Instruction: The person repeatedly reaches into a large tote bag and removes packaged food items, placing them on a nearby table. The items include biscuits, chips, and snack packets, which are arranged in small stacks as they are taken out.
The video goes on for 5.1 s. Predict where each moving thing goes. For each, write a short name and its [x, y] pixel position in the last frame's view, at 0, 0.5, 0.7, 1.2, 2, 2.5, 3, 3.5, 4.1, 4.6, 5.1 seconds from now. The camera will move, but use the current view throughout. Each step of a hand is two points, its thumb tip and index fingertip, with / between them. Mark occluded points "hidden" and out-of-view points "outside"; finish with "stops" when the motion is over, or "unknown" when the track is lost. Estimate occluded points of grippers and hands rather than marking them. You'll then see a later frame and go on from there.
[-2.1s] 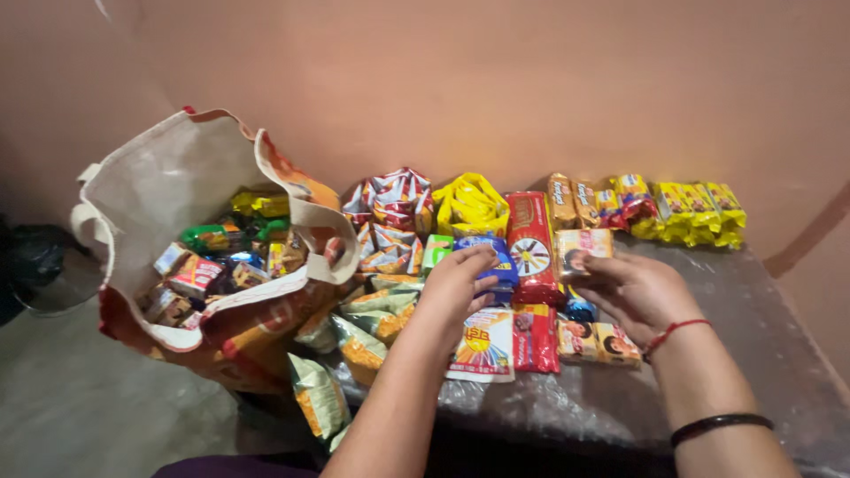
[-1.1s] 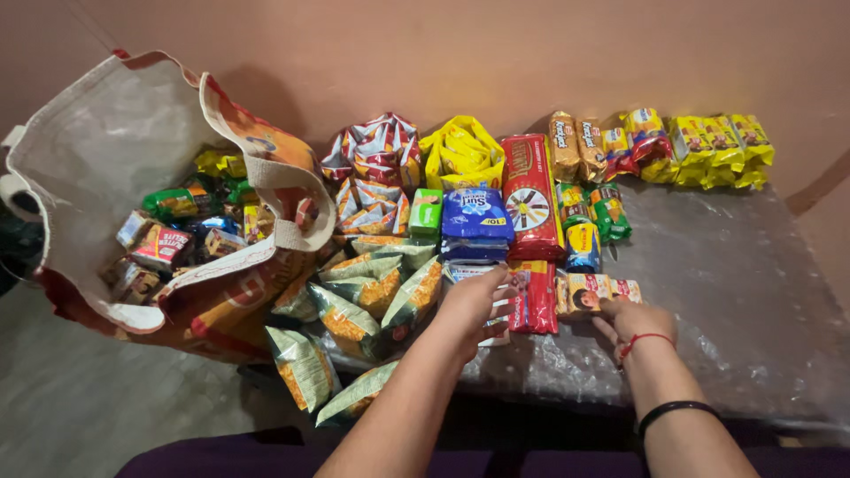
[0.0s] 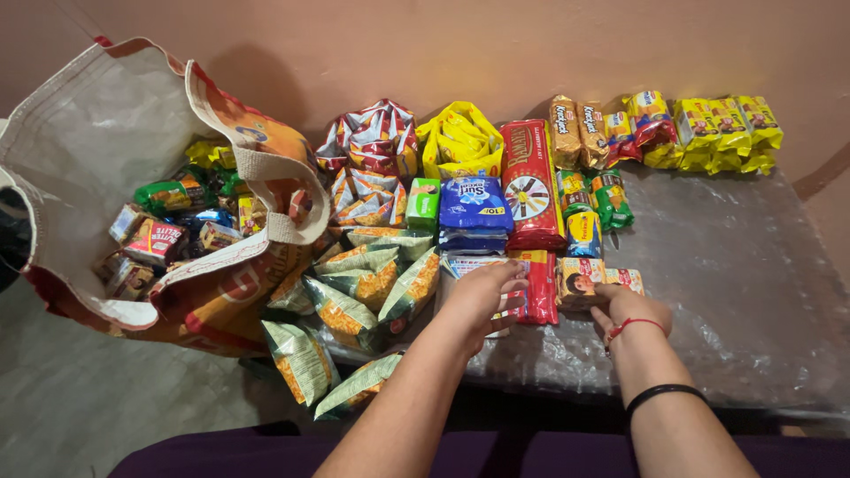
yellow Parle-G biscuit pack: hidden hidden hidden hidden hidden hidden hidden hidden [269, 215] [234, 186] [440, 192]
left hand: [518, 267]/[521, 270] [509, 254]/[517, 257] [477, 230]/[485, 232] [226, 179]/[240, 167] [165, 244]/[177, 233] [188, 252]/[200, 242] [197, 253]/[217, 246] [211, 251]/[228, 247] [203, 256]/[218, 249] [197, 204]/[218, 196] [422, 194]/[431, 192]
right hand: [600, 286]/[613, 291] [636, 260]/[635, 279] [605, 228]/[606, 237] [297, 196]/[302, 190] [277, 227]/[276, 209] [284, 261]/[284, 240] [285, 264]/[280, 236] [288, 257]/[284, 227] [260, 239]/[270, 213] [221, 183]/[240, 154] [425, 232]/[435, 153]

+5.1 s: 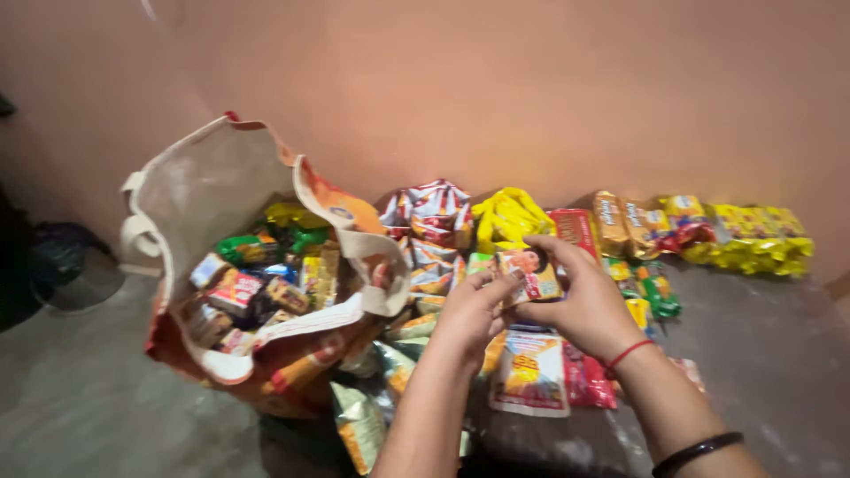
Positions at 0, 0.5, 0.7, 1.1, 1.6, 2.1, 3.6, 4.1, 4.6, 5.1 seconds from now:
yellow Parle-G biscuit pack: [529, 275] [743, 323] [742, 349] [722, 371] [703, 369] [684, 372] stops
yellow Parle-G biscuit pack: hidden [298, 291] [298, 291] [298, 291] [298, 291] [298, 291] hidden [303, 282] [317, 266] [301, 240]
left hand: [514, 275]/[516, 273] [593, 310]/[591, 312] [603, 321]/[599, 325] [595, 328]/[595, 330] [598, 329]/[593, 334] [595, 325]/[591, 330] [256, 274]/[261, 265] [256, 292]/[258, 286] [262, 296]/[269, 290] [277, 254]/[296, 249]
right hand: [519, 311]/[531, 241] [692, 354]/[712, 301] [694, 380]/[713, 334] [688, 401]/[700, 357] [684, 403]/[688, 356] [701, 403]/[725, 356] [297, 289]/[289, 279] [309, 298]/[288, 268] [316, 279]/[328, 262] [314, 233]/[310, 235]

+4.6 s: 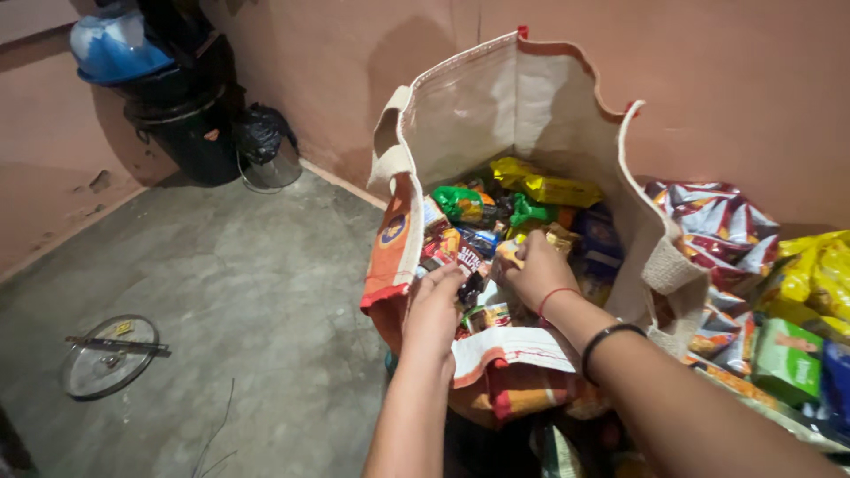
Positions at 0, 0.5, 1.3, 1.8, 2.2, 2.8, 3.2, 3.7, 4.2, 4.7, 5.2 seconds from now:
yellow Parle-G biscuit pack: [511, 252] [570, 245] outside outside outside outside outside outside stops
left hand: [457, 279]/[461, 269] [525, 252]/[540, 246] outside outside outside outside outside outside [618, 243]/[622, 224] [434, 241]/[422, 222] [378, 245]/[385, 245]
right hand: [508, 269]/[527, 252] [604, 244]/[587, 242] outside outside outside outside outside outside [695, 329]/[670, 300] [468, 288]/[457, 265] [408, 297]/[387, 282]

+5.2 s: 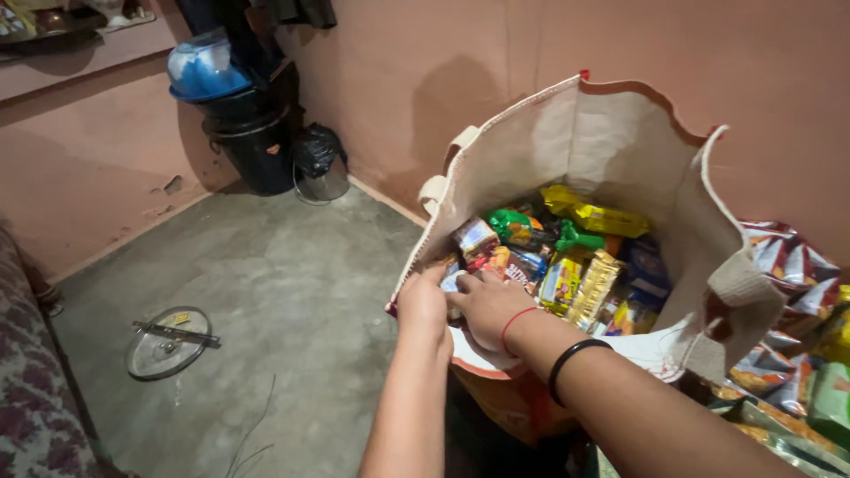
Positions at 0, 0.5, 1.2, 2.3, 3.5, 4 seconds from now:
yellow Parle-G biscuit pack: hidden hidden [683, 330] outside outside outside
left hand: [440, 267]/[446, 268] [437, 278]/[446, 274] [600, 294]/[617, 291] outside outside outside
right hand: [469, 319]/[447, 303] [480, 302]/[476, 290] [670, 307]/[652, 292] outside outside outside

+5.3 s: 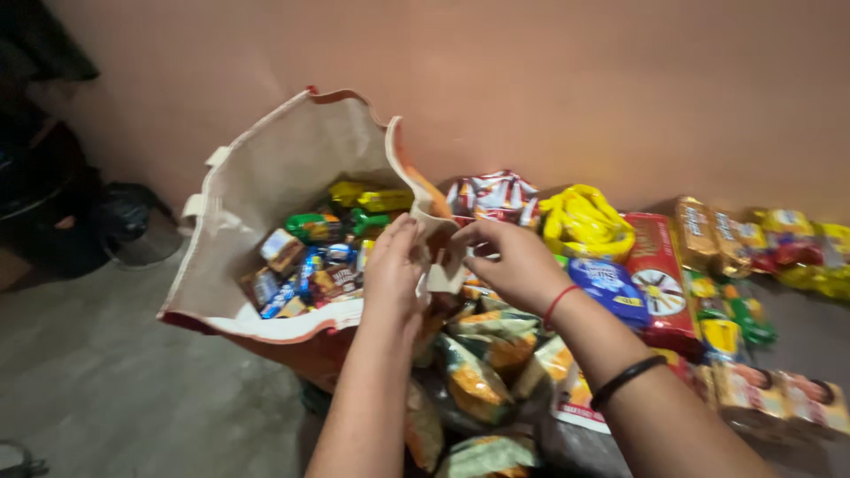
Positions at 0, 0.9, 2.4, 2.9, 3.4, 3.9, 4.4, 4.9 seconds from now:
red Butter Delite biscuit packet: [337, 280] [332, 284] [350, 245] [565, 245] [760, 332] [731, 408] [676, 455] [643, 445]
left hand: [409, 222]/[413, 210] [298, 285]/[292, 282] [318, 263]/[327, 254] [537, 253]/[539, 242] [692, 334]/[700, 318] [678, 366]/[679, 371] [625, 389]/[613, 392] [584, 374]/[579, 375]
right hand: [468, 260]/[458, 242] [351, 310]/[338, 276] [347, 272]/[371, 230] [582, 243]/[590, 222] [799, 350]/[773, 301] [756, 415]/[734, 409] [684, 459]/[675, 453] [651, 456]/[651, 453]

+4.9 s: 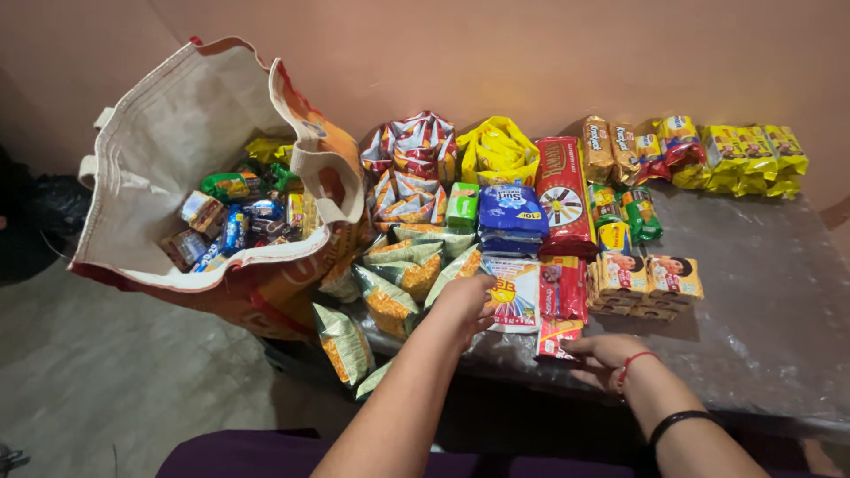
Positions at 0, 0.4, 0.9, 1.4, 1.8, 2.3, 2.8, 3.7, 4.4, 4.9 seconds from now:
red Butter Delite biscuit packet: [559, 337] [562, 336] [536, 331] [517, 333] [505, 333] [500, 336] [512, 320] [656, 227] [692, 212] [663, 201]
left hand: [493, 280]/[494, 285] [478, 278]/[480, 284] [449, 273]/[460, 275] [447, 274]/[457, 278] [449, 280]/[456, 288] [464, 287]/[470, 296] [479, 294]/[483, 304] [567, 249]/[568, 258] [601, 202]/[606, 202] [606, 196]/[612, 197]
right hand: [567, 346]/[569, 344] [574, 341]/[574, 343] [548, 336]/[544, 333] [528, 324]/[525, 322] [515, 323]/[509, 315] [493, 338]/[520, 346] [499, 332]/[536, 329] [670, 213]/[655, 244] [687, 202]/[701, 231] [645, 197]/[672, 219]

